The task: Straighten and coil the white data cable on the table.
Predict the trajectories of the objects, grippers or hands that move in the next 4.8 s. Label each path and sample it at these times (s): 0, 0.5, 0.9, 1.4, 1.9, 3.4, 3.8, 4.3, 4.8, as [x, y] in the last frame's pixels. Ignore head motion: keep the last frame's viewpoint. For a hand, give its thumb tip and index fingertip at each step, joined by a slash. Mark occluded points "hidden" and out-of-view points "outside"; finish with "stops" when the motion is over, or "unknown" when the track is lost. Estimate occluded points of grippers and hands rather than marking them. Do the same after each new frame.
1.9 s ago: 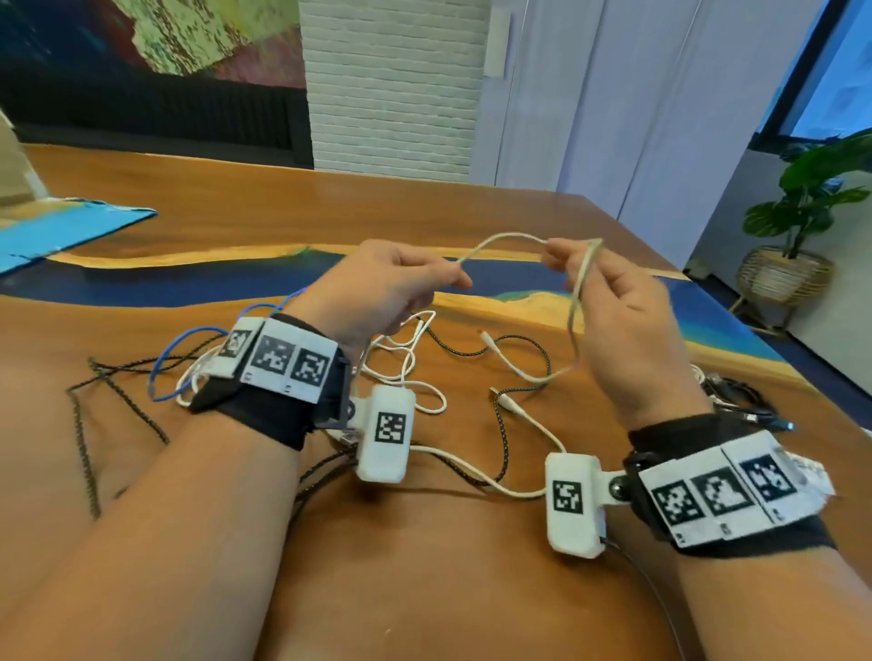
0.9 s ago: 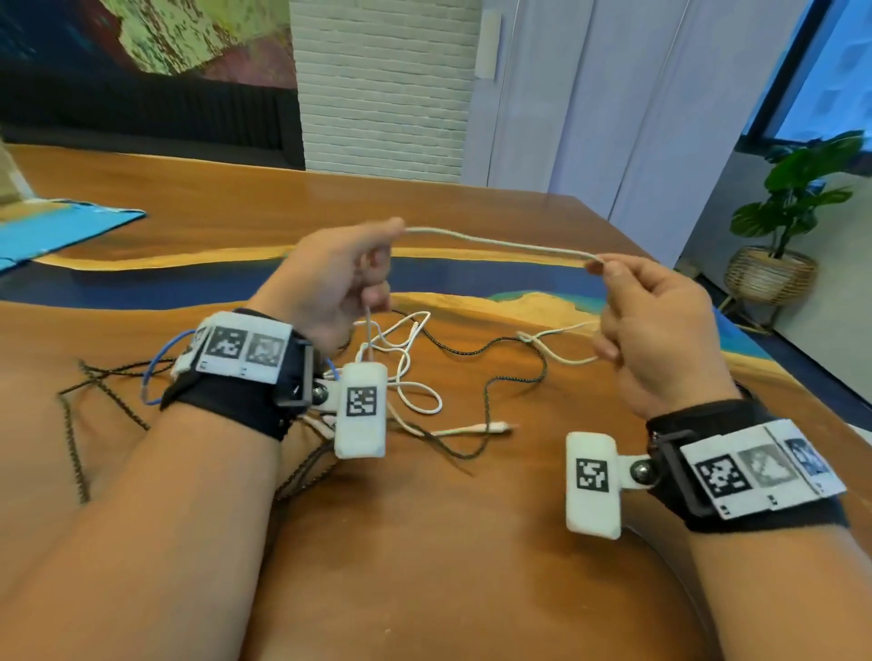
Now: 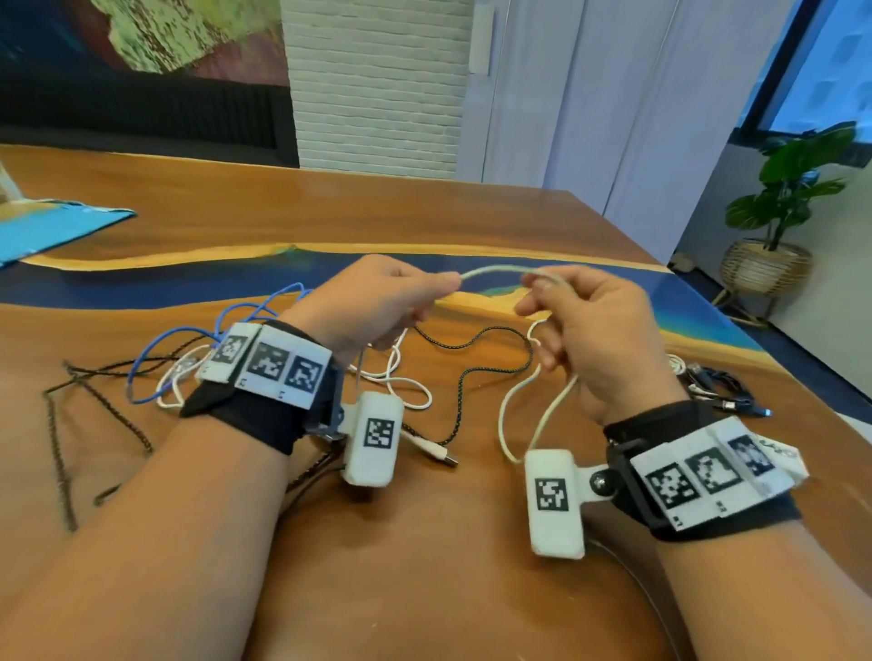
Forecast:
off-white data cable: [525, 273] [471, 254] [462, 312] [501, 285] [456, 295] [488, 308] [505, 315] [502, 319] [491, 309]
left hand: [457, 276]/[420, 318] [303, 195]/[329, 174] [421, 250]/[441, 238] [465, 256]/[513, 270] [467, 257]/[487, 229] [473, 279]/[492, 301] [482, 251]/[474, 299] [474, 255]/[476, 300] [458, 249]/[468, 291]
right hand: [538, 282]/[524, 287] [539, 289]/[516, 278] [484, 307]/[477, 338] [535, 277]/[513, 284] [462, 335]/[441, 368] [522, 296]/[498, 287] [503, 301]/[499, 302] [508, 302]/[495, 280] [520, 294]/[520, 303]

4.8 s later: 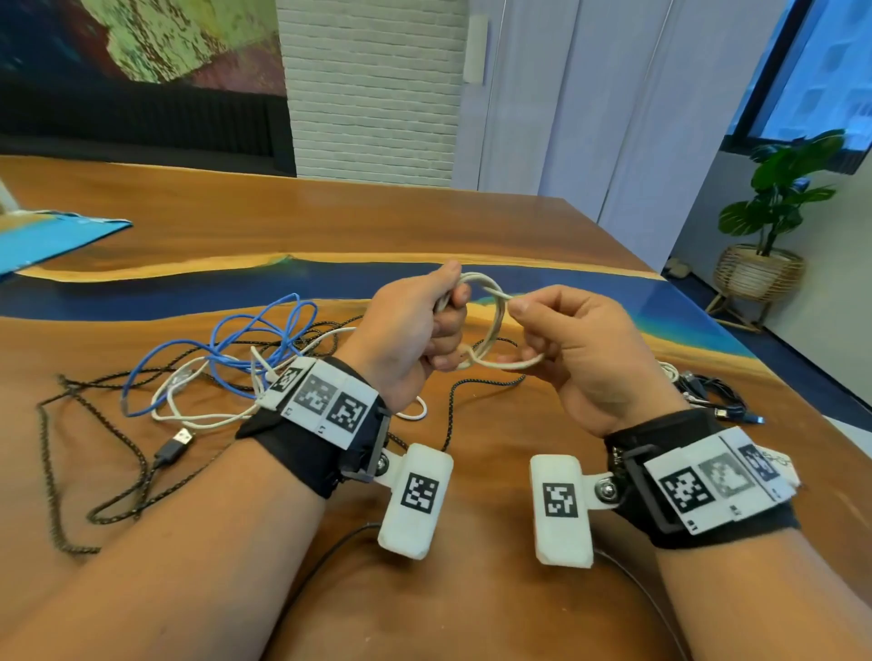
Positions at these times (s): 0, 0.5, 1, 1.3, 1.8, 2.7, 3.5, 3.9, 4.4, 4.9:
off-white data cable: [484, 320] [476, 312] [475, 308] [469, 311] [446, 290] [451, 274] [478, 277] [497, 285] [490, 306] [495, 301]
left hand: [451, 261]/[460, 303] [450, 249]/[453, 286] [444, 257]/[461, 298] [443, 256]/[460, 295] [408, 234]/[422, 277] [424, 261]/[422, 287] [468, 290]/[487, 298] [477, 270]/[481, 306] [469, 289]/[461, 294] [488, 275]/[467, 285]
right hand: [512, 306]/[512, 315] [497, 325]/[485, 316] [506, 297]/[507, 281] [483, 336]/[486, 286] [496, 308]/[489, 295] [486, 319]/[472, 313] [519, 294]/[512, 293] [512, 308]/[513, 286] [514, 305]/[506, 293] [519, 298]/[510, 284]

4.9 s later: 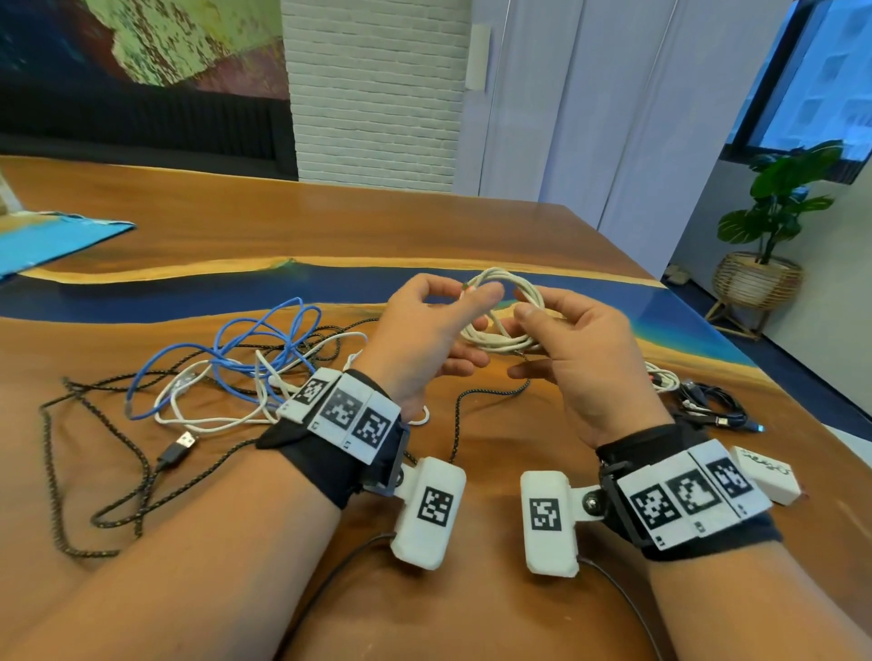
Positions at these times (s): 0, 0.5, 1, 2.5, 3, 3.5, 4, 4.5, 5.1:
off-white data cable: [501, 311] [498, 307] [498, 309] [646, 382] stops
white USB cable: [421, 416] [421, 416] [421, 416] [421, 416] [415, 423] [418, 280] [471, 287] [485, 326] [469, 342]
tangled white cable: [213, 394] [213, 394] [213, 394] [213, 394] [213, 394] [213, 394] [375, 332] [383, 340] [393, 339]
left hand: [492, 283]/[471, 292] [483, 301]/[466, 282] [478, 285]/[469, 287] [423, 242]/[435, 262] [371, 222]/[394, 242] [425, 284]/[428, 272] [379, 253]/[395, 275] [383, 237]/[371, 262] [430, 264]/[445, 269]
right hand: [523, 306]/[514, 292] [525, 306]/[518, 303] [526, 311]/[518, 304] [546, 329]/[547, 334] [377, 401]/[379, 398] [461, 255]/[456, 273] [563, 289]/[534, 287] [604, 310]/[594, 311] [532, 304]/[513, 288]

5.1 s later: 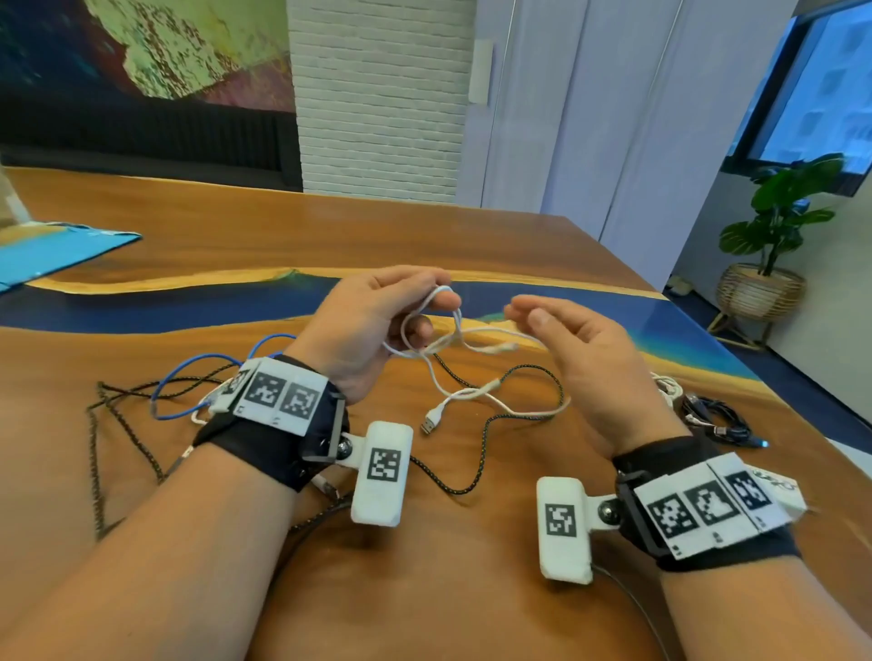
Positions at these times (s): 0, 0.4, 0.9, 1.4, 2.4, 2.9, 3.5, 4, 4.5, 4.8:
white USB cable: [470, 357] [502, 375] [502, 392] [498, 399] [528, 356] [540, 358] [549, 349] [524, 370] [494, 361] [495, 376]
tangled white cable: [395, 352] [417, 384] [425, 404] [427, 406] [419, 356] [397, 309] [371, 297] [236, 398] stops
left hand: [432, 278]/[447, 282] [444, 292]/[461, 301] [483, 329]/[485, 324] [490, 353]/[487, 340] [464, 316]/[461, 330] [403, 265]/[432, 291] [380, 276]/[389, 269] [492, 343]/[495, 314] [465, 303]/[462, 316] [478, 311]/[468, 335]
right hand: [534, 318]/[515, 301] [505, 336]/[499, 361] [496, 351]/[482, 357] [483, 362]/[481, 359] [559, 339]/[576, 326] [581, 315]/[580, 313] [637, 297]/[607, 298] [581, 288]/[545, 283] [529, 327]/[508, 306] [473, 377]/[479, 370]

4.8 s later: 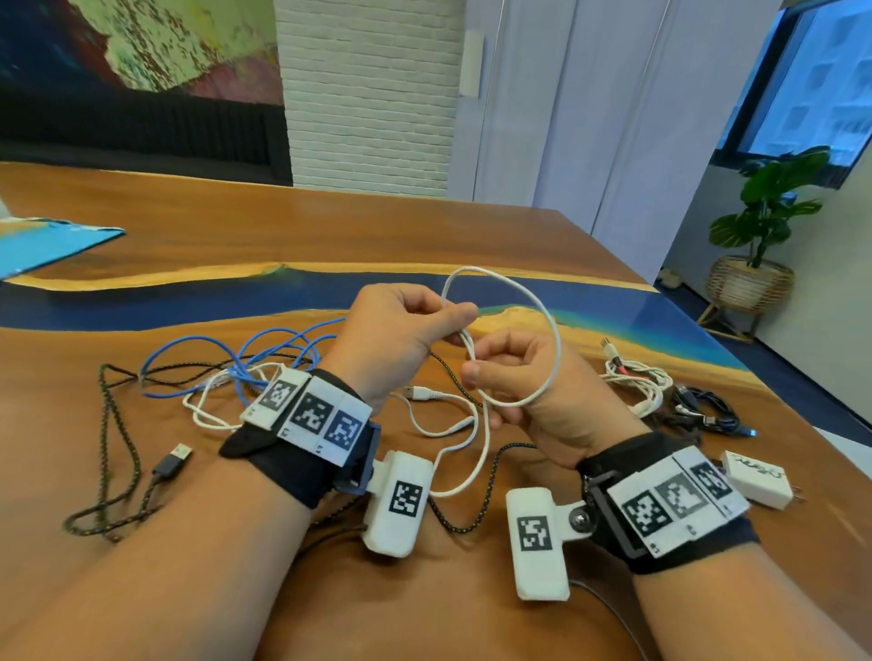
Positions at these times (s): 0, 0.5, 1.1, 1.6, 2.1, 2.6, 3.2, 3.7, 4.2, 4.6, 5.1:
white USB cable: [484, 368] [494, 353] [499, 339] [454, 346] [470, 363] [482, 341] [491, 295] [503, 310] [508, 319] [484, 330] [447, 342]
left hand: [467, 303]/[458, 328] [455, 298]/[456, 344] [423, 288]/[427, 327] [362, 239]/[377, 281] [439, 261]/[465, 282] [447, 279]/[493, 293] [373, 263]/[387, 247] [508, 343]/[495, 378] [454, 295]/[448, 343] [458, 286]/[419, 335] [402, 237]/[434, 226]
right hand: [462, 370]/[469, 363] [488, 341]/[471, 338] [554, 319]/[550, 294] [531, 350]/[512, 339] [506, 343]/[491, 338] [547, 296]/[528, 306] [626, 289]/[620, 265] [578, 291]/[580, 239] [545, 292]/[544, 258] [505, 335]/[494, 326] [464, 376]/[443, 370]

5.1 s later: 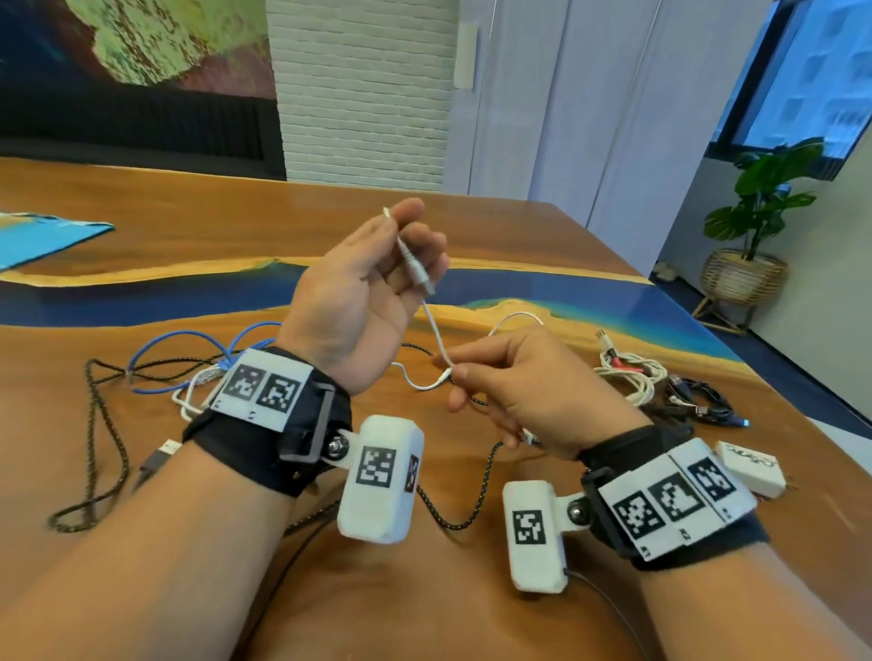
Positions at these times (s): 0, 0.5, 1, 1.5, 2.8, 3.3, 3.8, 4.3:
white USB cable: [439, 334] [494, 315] [438, 331] [476, 328] [448, 294] [447, 313] [470, 319] [471, 328]
left hand: [392, 227]/[424, 216] [468, 319]/[494, 354] [427, 251]/[452, 230] [470, 293]/[485, 361] [402, 249]/[408, 281] [417, 266]/[421, 299] [448, 274]/[439, 316] [456, 287]/[454, 328]
right hand: [456, 369]/[435, 362] [537, 283]/[523, 309] [453, 363]/[418, 357] [512, 288]/[517, 322] [492, 340]/[479, 341] [483, 328]/[468, 324] [484, 314]/[453, 316] [461, 328]/[455, 347]

